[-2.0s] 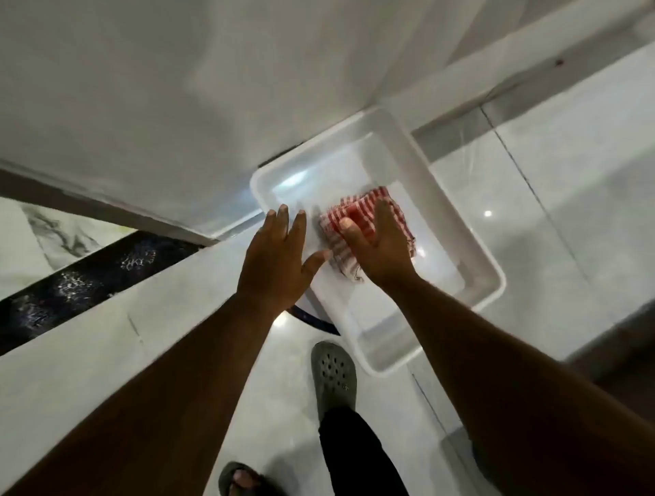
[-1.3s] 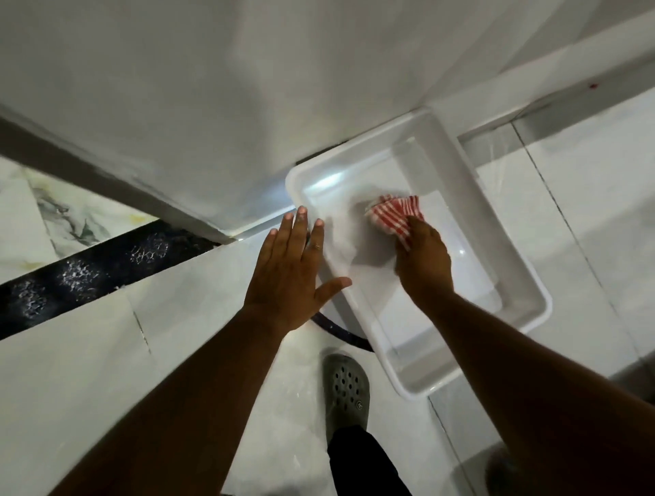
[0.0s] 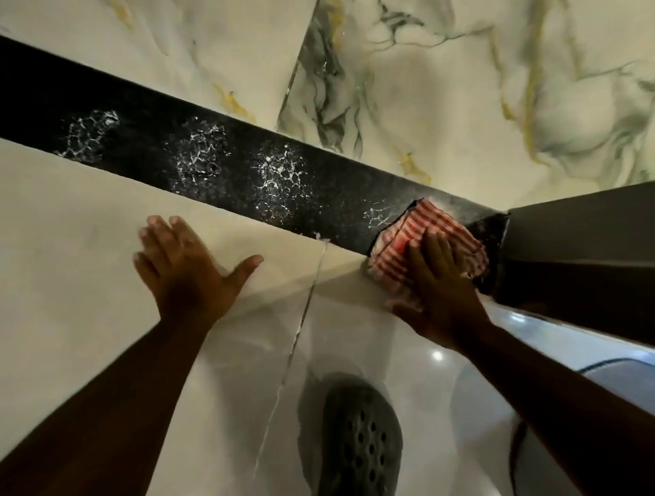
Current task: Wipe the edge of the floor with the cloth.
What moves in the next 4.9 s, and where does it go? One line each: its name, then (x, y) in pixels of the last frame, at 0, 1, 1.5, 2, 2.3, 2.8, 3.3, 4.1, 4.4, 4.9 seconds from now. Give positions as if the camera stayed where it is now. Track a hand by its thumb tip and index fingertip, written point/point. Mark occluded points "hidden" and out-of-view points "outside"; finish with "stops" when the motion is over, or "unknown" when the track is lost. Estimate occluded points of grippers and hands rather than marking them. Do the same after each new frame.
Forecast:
red and white striped cloth: (425, 248) hidden hidden (463, 212) (372, 224) (332, 235) (308, 241) (284, 157) (306, 206) (320, 160)
left hand: (259, 255)/(174, 225) (246, 263)/(168, 224) (249, 262)/(174, 224) (250, 259)/(170, 221) (254, 258)/(170, 223) (205, 257)/(107, 236) (203, 254)/(109, 235) (203, 255)/(112, 235) (204, 256)/(111, 236) (206, 256)/(116, 235)

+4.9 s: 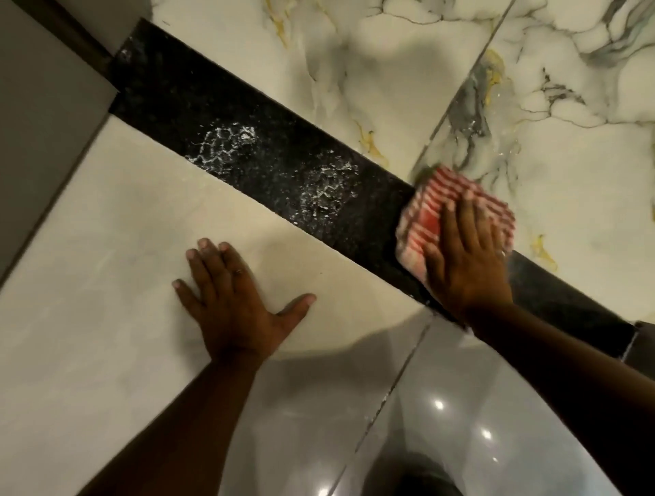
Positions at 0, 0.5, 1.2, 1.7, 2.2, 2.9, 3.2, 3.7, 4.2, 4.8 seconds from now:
red and white striped cloth: (452, 225) (392, 182) (391, 203) (356, 156) (309, 134) (334, 153) (213, 194) (255, 183) (301, 125) (223, 68)
left hand: (309, 294)/(224, 249) (226, 293)/(147, 241) (222, 292)/(144, 237) (224, 290)/(142, 234) (223, 293)/(143, 234) (223, 288)/(143, 237) (223, 289)/(149, 240) stops
right hand: (430, 244)/(450, 205) (371, 198)/(391, 164) (365, 223)/(390, 187) (336, 175)/(362, 140) (289, 152)/(308, 117) (312, 173)/(334, 137) (193, 226)/(195, 186) (232, 214)/(242, 173) (280, 145)/(302, 111) (203, 88)/(216, 47)

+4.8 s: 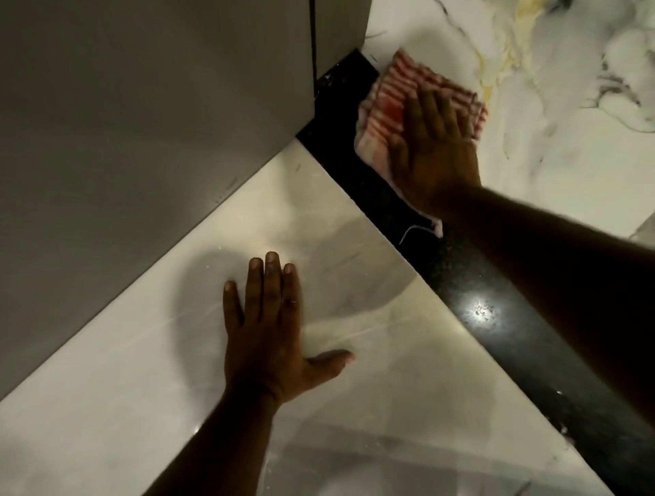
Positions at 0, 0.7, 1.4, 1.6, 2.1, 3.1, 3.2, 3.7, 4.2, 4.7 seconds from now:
red and white striped cloth: (418, 121) (386, 123) (397, 234) (384, 160) (446, 265) (562, 377) (564, 371) (624, 428) outside outside
left hand: (346, 349)/(283, 266) (346, 350)/(283, 267) (350, 349)/(283, 267) (344, 353)/(281, 267) (346, 350)/(280, 267) (396, 389)/(350, 299) (457, 439)/(420, 340) (495, 460)/(458, 351) (508, 472)/(464, 353) outside/(515, 374)
right hand: (393, 137)/(413, 96) (361, 149)/(376, 103) (370, 260)/(379, 213) (363, 185)/(370, 144) (421, 284)/(428, 239) (526, 389)/(546, 347) (539, 384)/(550, 338) (594, 436)/(602, 396) (614, 477)/(649, 446) outside

